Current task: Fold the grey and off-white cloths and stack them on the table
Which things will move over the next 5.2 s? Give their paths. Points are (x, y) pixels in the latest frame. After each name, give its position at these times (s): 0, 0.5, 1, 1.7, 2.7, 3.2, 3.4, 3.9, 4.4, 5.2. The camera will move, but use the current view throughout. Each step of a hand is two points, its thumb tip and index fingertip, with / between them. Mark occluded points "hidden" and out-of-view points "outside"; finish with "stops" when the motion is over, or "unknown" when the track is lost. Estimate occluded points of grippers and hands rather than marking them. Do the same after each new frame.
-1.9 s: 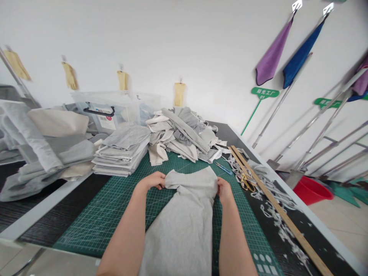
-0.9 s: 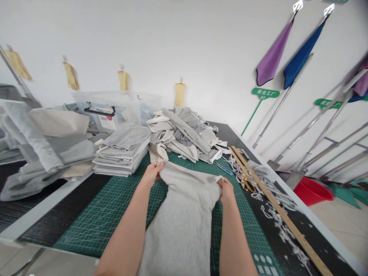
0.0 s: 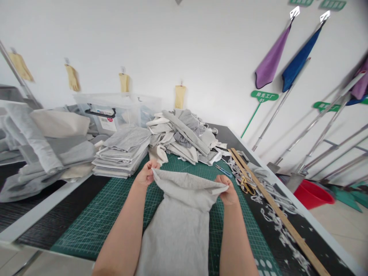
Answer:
light grey rectangular cloth: (181, 219) (183, 213) (176, 225) stops
left hand: (157, 166)/(154, 166) (168, 167)/(168, 164) (160, 161)/(163, 158) (155, 176)/(153, 164) (151, 204)/(152, 199) (151, 204)/(152, 200) (148, 205)/(149, 199) (149, 206)/(150, 199) (152, 207)/(151, 203) (161, 208)/(164, 205)
right hand: (219, 181)/(224, 183) (216, 178)/(217, 176) (214, 192)/(214, 190) (202, 213)/(207, 201) (247, 236)/(229, 247) (239, 239)/(227, 250) (232, 236)/(233, 244) (210, 239)/(216, 249) (203, 239)/(209, 254) (201, 220)/(201, 211)

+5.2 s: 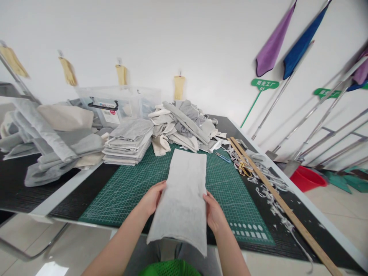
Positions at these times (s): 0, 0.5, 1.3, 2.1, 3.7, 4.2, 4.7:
light grey rectangular cloth: (183, 195) (185, 199) (185, 203) (186, 200) (187, 196) (185, 196) (184, 194)
right hand: (203, 194)/(204, 188) (211, 203)/(214, 190) (217, 218)/(219, 201) (215, 211)/(213, 217) (207, 156)/(206, 156) unknown

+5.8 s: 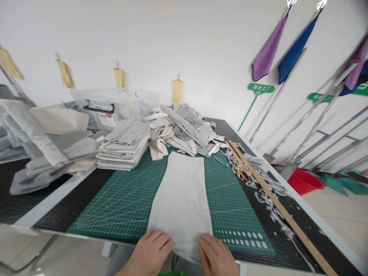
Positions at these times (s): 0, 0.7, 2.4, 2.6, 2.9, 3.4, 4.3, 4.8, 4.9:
light grey rectangular cloth: (182, 202) (185, 196) hidden (180, 225) (186, 212) (185, 195) (184, 196) (187, 189) (188, 189)
left hand: (168, 247)/(173, 243) (146, 220)/(154, 216) unknown
right hand: (201, 250)/(197, 239) (216, 243)/(212, 231) unknown

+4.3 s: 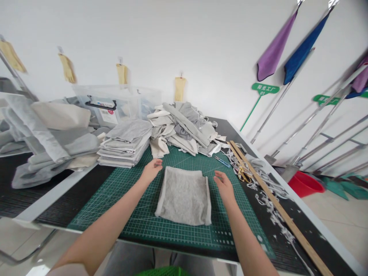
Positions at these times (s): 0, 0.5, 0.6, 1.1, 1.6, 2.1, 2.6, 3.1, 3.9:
light grey rectangular cloth: (185, 196) (188, 189) (188, 190) (193, 187) (193, 205) (197, 204) (189, 209) (174, 199) (172, 197)
left hand: (163, 168)/(164, 164) (162, 207)/(165, 206) (169, 214)/(171, 209) (174, 197)/(178, 196) (166, 219)/(168, 217) (175, 185)/(177, 184) (167, 199)/(171, 200) (183, 235)/(189, 207) (165, 216)/(178, 210)
right hand: (215, 178)/(214, 174) (211, 207)/(206, 209) (209, 207)/(204, 205) (184, 222)/(186, 205) (207, 227)/(201, 223) (220, 209)/(221, 201) (206, 211)/(211, 215) (180, 222)/(180, 212) (186, 221)/(184, 226)

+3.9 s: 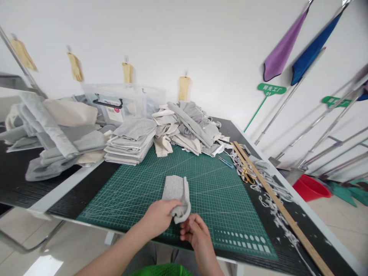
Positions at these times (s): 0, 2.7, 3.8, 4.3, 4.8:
light grey rectangular cloth: (177, 195) (134, 123) stops
left hand: (169, 212)/(182, 207) (174, 163)/(179, 164) unknown
right hand: (190, 218)/(187, 223) (175, 203)/(183, 205) (169, 173)/(171, 178) stops

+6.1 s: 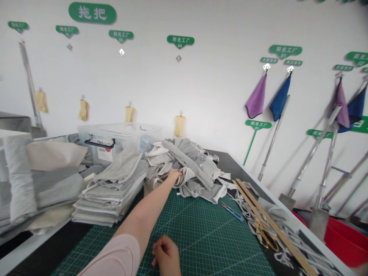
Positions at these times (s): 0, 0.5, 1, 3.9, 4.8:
off-white cloth: (185, 179) (180, 174) (182, 180) (182, 187) (182, 187)
long grey cloth strip: (189, 163) (189, 163) (189, 163) hidden (196, 164)
left hand: (182, 172)/(181, 171) (176, 165)/(174, 164) (179, 171)/(178, 171) (165, 204)/(167, 199) (165, 203)/(167, 199)

